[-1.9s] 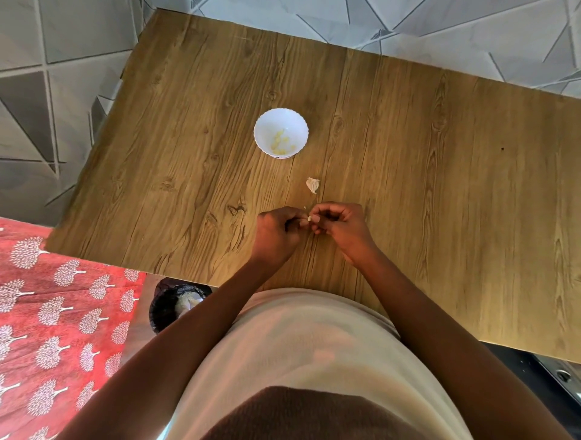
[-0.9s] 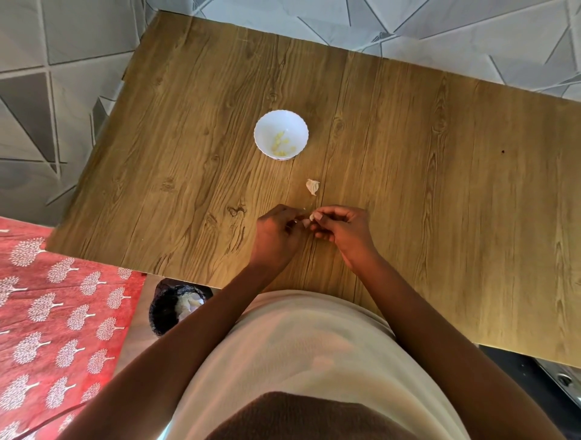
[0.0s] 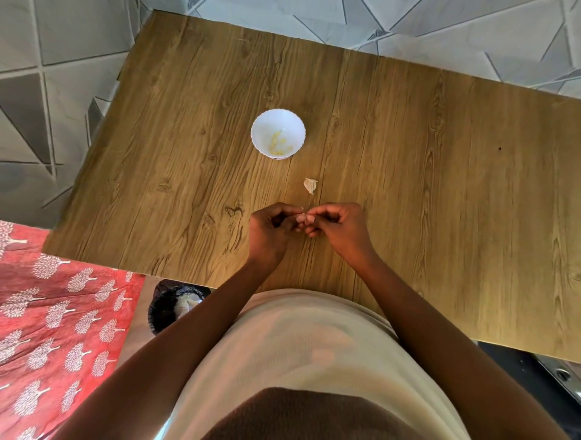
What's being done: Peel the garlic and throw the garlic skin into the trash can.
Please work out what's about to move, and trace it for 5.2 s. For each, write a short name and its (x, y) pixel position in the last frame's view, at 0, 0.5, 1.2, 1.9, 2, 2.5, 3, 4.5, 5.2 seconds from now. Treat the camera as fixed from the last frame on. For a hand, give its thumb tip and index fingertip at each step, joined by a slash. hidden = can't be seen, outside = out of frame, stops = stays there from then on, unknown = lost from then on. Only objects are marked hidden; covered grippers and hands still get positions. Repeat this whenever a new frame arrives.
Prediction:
small garlic clove: (305, 217) (304, 217) (300, 214) (304, 216) (305, 216) (306, 220) (307, 215) (306, 219) (285, 208)
left hand: (297, 217)/(300, 212) (302, 216)/(302, 212) (296, 215)/(297, 208) (300, 216)/(301, 210) (301, 216)/(302, 210) (302, 221)/(301, 216) (303, 220)/(302, 212) (302, 221)/(302, 215) (267, 239)/(275, 233)
right hand: (310, 217)/(307, 213) (305, 216)/(306, 212) (319, 218)/(310, 211) (310, 218)/(309, 213) (310, 219)/(310, 212) (310, 221)/(307, 214) (313, 216)/(311, 211) (308, 219)/(307, 216) (291, 208)/(286, 203)

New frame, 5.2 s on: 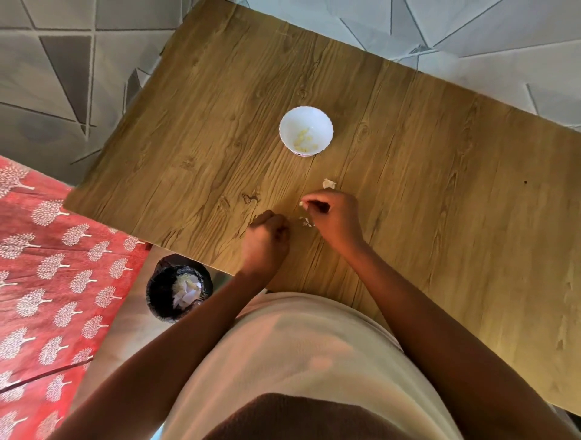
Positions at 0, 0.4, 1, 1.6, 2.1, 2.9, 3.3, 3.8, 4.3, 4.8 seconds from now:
small garlic clove: (301, 204) (266, 201) stops
garlic skin scraps: (306, 221) (306, 221) (306, 221) (291, 229) (276, 236) (245, 229) (240, 234) (239, 244) stops
left hand: (278, 232)/(287, 227) (253, 235)/(260, 224) (263, 237)/(268, 228) (258, 235)/(265, 223) (270, 210)/(304, 208) (241, 202)/(271, 196) (236, 206)/(267, 201) (232, 214)/(263, 206) stops
right hand: (307, 206)/(303, 200) (287, 202)/(269, 194) (309, 224)/(317, 206) (297, 265)/(296, 248) (281, 238)/(271, 227) (313, 236)/(309, 229) (288, 250)/(274, 240) (291, 250)/(276, 242) (298, 248)/(278, 236) (287, 250)/(278, 245)

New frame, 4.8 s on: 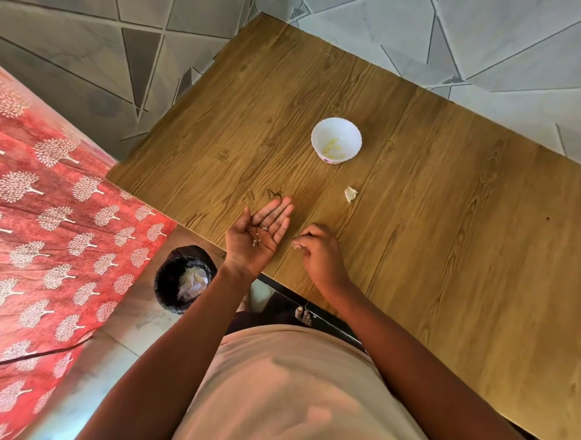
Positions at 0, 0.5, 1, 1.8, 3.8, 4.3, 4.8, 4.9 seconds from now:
garlic skin scraps: (257, 239) (257, 242) (173, 275) hidden hidden hidden hidden hidden
left hand: (255, 209)/(286, 205) (251, 213)/(282, 204) (163, 245)/(190, 232) (166, 282)/(178, 273) (142, 288)/(164, 275) (154, 283)/(159, 281) (177, 261)/(190, 256) (215, 251)/(223, 250)
right hand: (302, 248)/(294, 241) (313, 244)/(307, 238) (190, 262)/(184, 261) (188, 276)/(180, 277) (169, 289)/(170, 275) (169, 276)/(167, 274) (210, 256)/(210, 249) (246, 248)/(244, 240)

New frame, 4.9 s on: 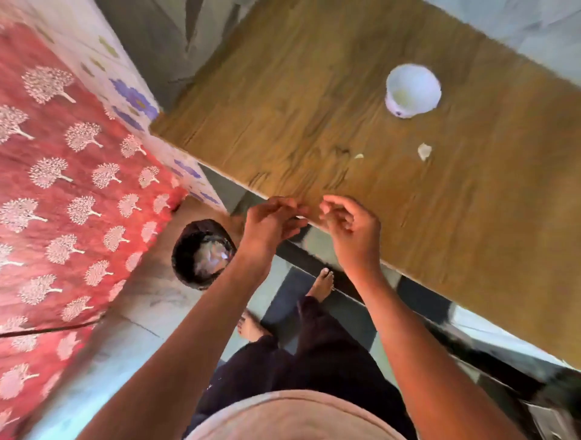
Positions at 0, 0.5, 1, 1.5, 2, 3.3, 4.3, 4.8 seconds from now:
small garlic clove: (360, 156) (391, 120) (426, 81) hidden hidden hidden hidden hidden
partial garlic bulb: (424, 151) (424, 151) (424, 151) (424, 151) (425, 154) (412, 149) (409, 145) (409, 145)
left hand: (291, 212)/(297, 210) (357, 160)/(357, 158) (416, 77)/(414, 80) (426, 114)/(435, 110) (409, 155)/(424, 143) (403, 148)/(414, 138) (398, 159)/(398, 153) (390, 167)/(397, 159)
right hand: (327, 207)/(324, 199) (398, 188)/(404, 180) (395, 190)/(402, 179) (440, 164)/(446, 155) (434, 152)/(439, 145) (425, 166)/(430, 153) (418, 178)/(411, 173) (411, 173)/(410, 164)

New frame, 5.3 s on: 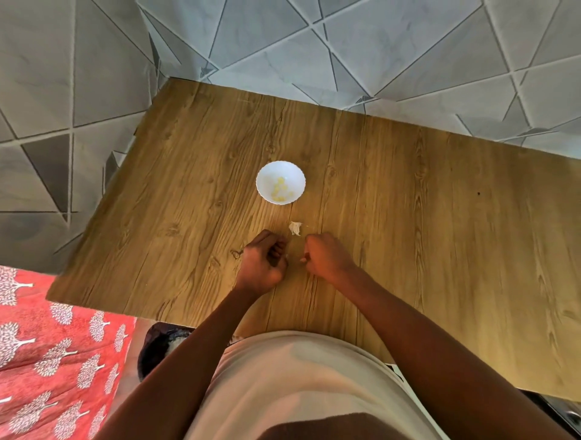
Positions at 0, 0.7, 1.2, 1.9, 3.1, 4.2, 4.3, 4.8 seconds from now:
tiny garlic clove: hidden hidden hidden (302, 248) (301, 260) (304, 259) (307, 259) (303, 263)
left hand: (284, 259)/(287, 245) (283, 258)/(285, 247) (282, 259)/(286, 244) (292, 248)/(300, 245) (300, 262)/(301, 258) (300, 260)/(300, 254) (300, 262)/(303, 255) (295, 261)/(305, 261)
right hand: (304, 258)/(308, 249) (310, 263)/(309, 254) (303, 258)/(302, 254) (308, 252)/(305, 254) (321, 265)/(311, 259) (311, 262)/(311, 255) (313, 261)/(314, 253) (307, 269)/(312, 256)

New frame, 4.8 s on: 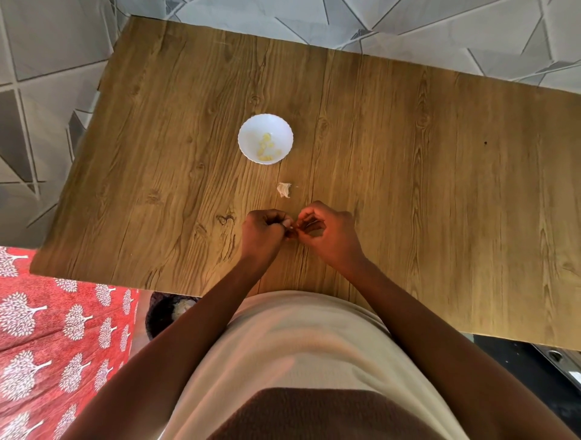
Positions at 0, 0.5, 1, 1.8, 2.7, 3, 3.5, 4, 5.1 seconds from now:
tiny garlic clove: (292, 226) (294, 222) (291, 223) (295, 221) (245, 208) stops
small flake of garlic skin: hidden hidden hidden (260, 228) (260, 228) (260, 228) (260, 228) hidden (272, 237)
left hand: (284, 225)/(294, 224) (287, 221)/(290, 218) (285, 223)/(291, 219) (291, 226)/(292, 224) (247, 235)/(252, 232) (250, 238)/(254, 235) (268, 250)/(277, 237) (267, 253)/(271, 240) (244, 249)/(250, 244)
right hand: (296, 232)/(301, 219) (295, 225)/(305, 215) (297, 224)/(302, 214) (299, 221)/(306, 215) (247, 208)/(249, 203) (250, 208)/(258, 202) (313, 229)/(306, 216) (297, 242)/(297, 224) (281, 264)/(278, 239)

